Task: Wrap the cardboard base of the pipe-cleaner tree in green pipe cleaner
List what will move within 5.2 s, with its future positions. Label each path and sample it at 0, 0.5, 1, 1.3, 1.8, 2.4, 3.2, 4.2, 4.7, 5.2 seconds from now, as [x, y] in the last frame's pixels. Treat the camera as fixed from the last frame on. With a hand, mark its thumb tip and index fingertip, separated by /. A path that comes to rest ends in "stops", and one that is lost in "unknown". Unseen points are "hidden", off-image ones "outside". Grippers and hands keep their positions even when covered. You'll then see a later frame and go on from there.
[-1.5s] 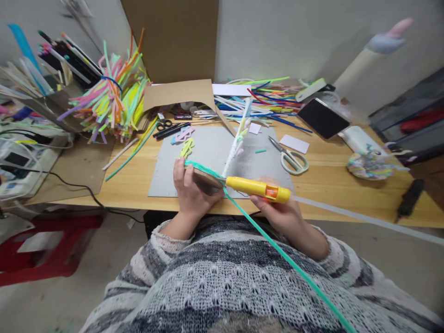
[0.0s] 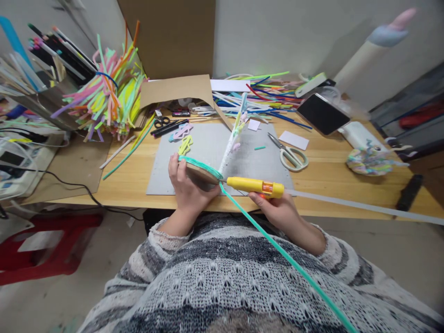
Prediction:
yellow hot glue gun: [257, 187] [255, 186] [256, 185] [257, 186] [256, 187] [254, 189] [267, 163] stops
long green pipe cleaner: [287, 256] [286, 255] [285, 254] [285, 255] [285, 255] [285, 256] [283, 258] [241, 266] [196, 261] [91, 220]
left hand: [219, 184]/[187, 160] [218, 183]/[187, 160] [219, 184]/[187, 160] [219, 184]/[186, 159] [217, 183]/[184, 159] [217, 183]/[183, 160] [218, 184]/[180, 160] [215, 196]/[200, 189] [200, 195]/[197, 197] [189, 184]/[185, 187]
right hand: [248, 194]/[247, 195] [246, 194]/[245, 196] [246, 194]/[243, 192] [247, 193]/[244, 193] [246, 195]/[243, 192] [246, 196]/[246, 198] [272, 165]/[274, 169] [219, 195]/[211, 183] [221, 195]/[213, 184] [222, 196]/[214, 186]

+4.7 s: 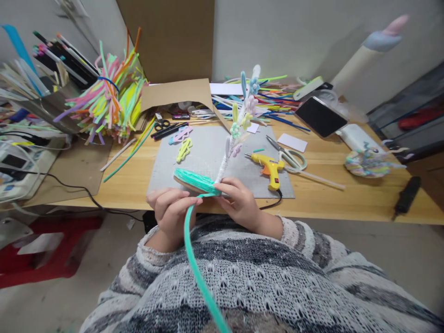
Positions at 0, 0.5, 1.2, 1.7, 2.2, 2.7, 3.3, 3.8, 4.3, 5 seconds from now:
pipe-cleaner tree with round cardboard base: [199, 182] [203, 184] [203, 183] [204, 183] [204, 183] [206, 183] [207, 183] [207, 184] [207, 182] [216, 183]
long green pipe cleaner: [194, 264] [91, 223] [99, 205] [103, 192] [111, 207] [110, 213] [112, 219] [109, 221] [148, 167] [139, 189]
left hand: [199, 198]/[196, 200] [188, 187]/[184, 189] [181, 180]/[178, 184] [183, 174]/[182, 178] [187, 179]/[185, 182] [190, 180]/[187, 184] [193, 185]/[190, 189] [195, 182]/[191, 185] [195, 176]/[188, 167] [208, 185]/[203, 182]
right hand: [219, 197]/[212, 186] [220, 198]/[213, 189] [221, 197]/[215, 188] [219, 197]/[217, 186] [211, 194]/[207, 186] [215, 194]/[209, 189] [215, 193]/[215, 191] [215, 192]/[214, 191] [217, 192]/[216, 189] [222, 193]/[213, 184]

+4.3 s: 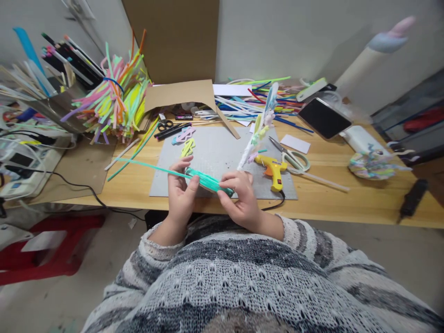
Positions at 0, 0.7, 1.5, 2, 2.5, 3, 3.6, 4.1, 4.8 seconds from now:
yellow hot glue gun: [271, 166] [271, 166] [271, 166] [271, 166] [271, 166] [292, 156] [295, 172] [279, 185] [271, 187]
pipe-cleaner tree with round cardboard base: [210, 182] [219, 184] [220, 183] [220, 183] [224, 183] stops
long green pipe cleaner: [153, 166] [144, 188] [141, 202] [148, 235] [144, 221] [151, 233] [155, 248] [153, 221] [154, 225]
left hand: [198, 176]/[192, 167] [212, 185]/[206, 183] [212, 183]/[210, 179] [213, 187]/[215, 185] [217, 186]/[214, 181] [217, 187]/[216, 185] [217, 186]/[219, 185] [221, 188]/[221, 181] [225, 190]/[224, 182]
right hand: [220, 192]/[219, 190] [226, 193]/[217, 184] [225, 191]/[220, 180] [227, 193]/[217, 188] [278, 165]/[286, 179] [283, 171]/[287, 175] [277, 188]/[273, 186] [269, 201]/[262, 196] [263, 200]/[262, 200]

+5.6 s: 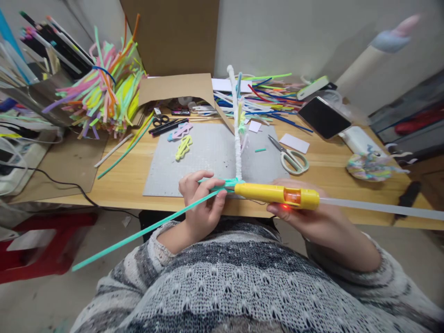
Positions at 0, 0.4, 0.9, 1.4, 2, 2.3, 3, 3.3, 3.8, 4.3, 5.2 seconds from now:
yellow hot glue gun: [277, 195] [277, 193] [278, 194] [282, 199] [274, 162] [271, 165] stops
long green pipe cleaner: [146, 230] [147, 232] [148, 231] [148, 234] [139, 228] [140, 242] [144, 226] [140, 231] [150, 262] [150, 258] [144, 254]
right hand: [266, 206]/[270, 209] [266, 205]/[266, 208] [265, 206]/[268, 211] [273, 213]/[277, 218] [271, 165]/[276, 175] [243, 196]/[242, 179] [225, 193]/[220, 187] [224, 195]/[218, 189] [226, 194]/[218, 189] [225, 194]/[217, 189] [231, 207]/[219, 191]

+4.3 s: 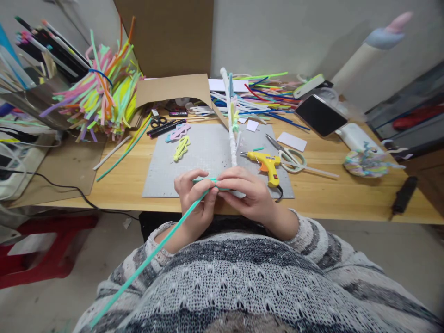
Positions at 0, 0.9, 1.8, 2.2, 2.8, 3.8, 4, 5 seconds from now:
pipe-cleaner tree with round cardboard base: [217, 183] [221, 180] [223, 183] [219, 182] [220, 183] [207, 166] [206, 156] [218, 180]
long green pipe cleaner: [149, 258] [143, 254] [144, 254] [132, 253] [134, 252] [189, 240] [201, 217] [190, 257]
left hand: [213, 189]/[215, 184] [213, 188]/[213, 183] [213, 188]/[213, 184] [208, 185]/[210, 183] [211, 188]/[211, 185] [197, 178]/[204, 171] [199, 166]/[206, 161] [213, 193]/[216, 178]
right hand: [223, 194]/[215, 189] [229, 206]/[217, 190] [236, 190]/[223, 178] [233, 183]/[226, 174] [221, 187]/[219, 177] [244, 177]/[242, 166] [248, 178]/[248, 166] [242, 187]/[239, 183]

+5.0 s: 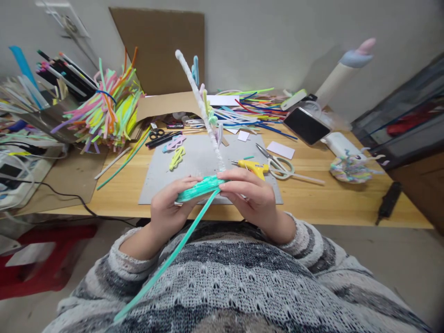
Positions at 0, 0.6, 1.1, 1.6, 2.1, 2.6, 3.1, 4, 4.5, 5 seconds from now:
pipe-cleaner tree with round cardboard base: [203, 188] [201, 190] [201, 191] [201, 191] [201, 196] [199, 197] [202, 196] [202, 193] [204, 190] [201, 190]
long green pipe cleaner: [174, 256] [172, 257] [173, 259] [172, 260] [156, 257] [128, 267] [128, 267] [139, 268] [136, 264] [124, 235]
left hand: [200, 199]/[201, 186] [198, 200]/[199, 189] [197, 203]/[198, 190] [197, 204]/[198, 191] [198, 206]/[193, 196] [198, 205]/[198, 200] [201, 201]/[201, 200] [200, 197]/[202, 197] [198, 197]/[198, 197] [193, 192]/[193, 191]
right hand: [224, 194]/[218, 190] [223, 197]/[216, 194] [222, 198]/[216, 196] [223, 199]/[216, 195] [212, 201]/[208, 189] [207, 204]/[202, 199] [205, 199]/[203, 202] [211, 198]/[201, 196] [202, 203]/[199, 200] [201, 195]/[200, 192]

